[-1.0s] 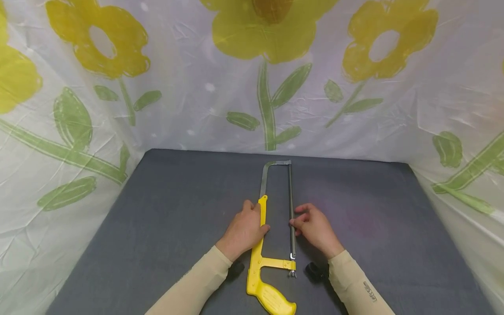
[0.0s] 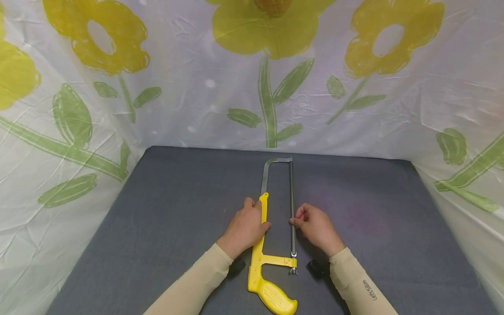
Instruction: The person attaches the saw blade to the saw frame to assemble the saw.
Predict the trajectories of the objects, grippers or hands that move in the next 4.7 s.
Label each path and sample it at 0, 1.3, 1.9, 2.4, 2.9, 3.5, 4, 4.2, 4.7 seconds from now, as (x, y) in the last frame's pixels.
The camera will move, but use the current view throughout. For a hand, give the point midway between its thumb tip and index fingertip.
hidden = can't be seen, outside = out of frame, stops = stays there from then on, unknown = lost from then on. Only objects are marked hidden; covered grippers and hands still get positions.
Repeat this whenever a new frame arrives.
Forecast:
right hand: (290, 220) (289, 222) (289, 221) (289, 219) (291, 228) (289, 274) stops

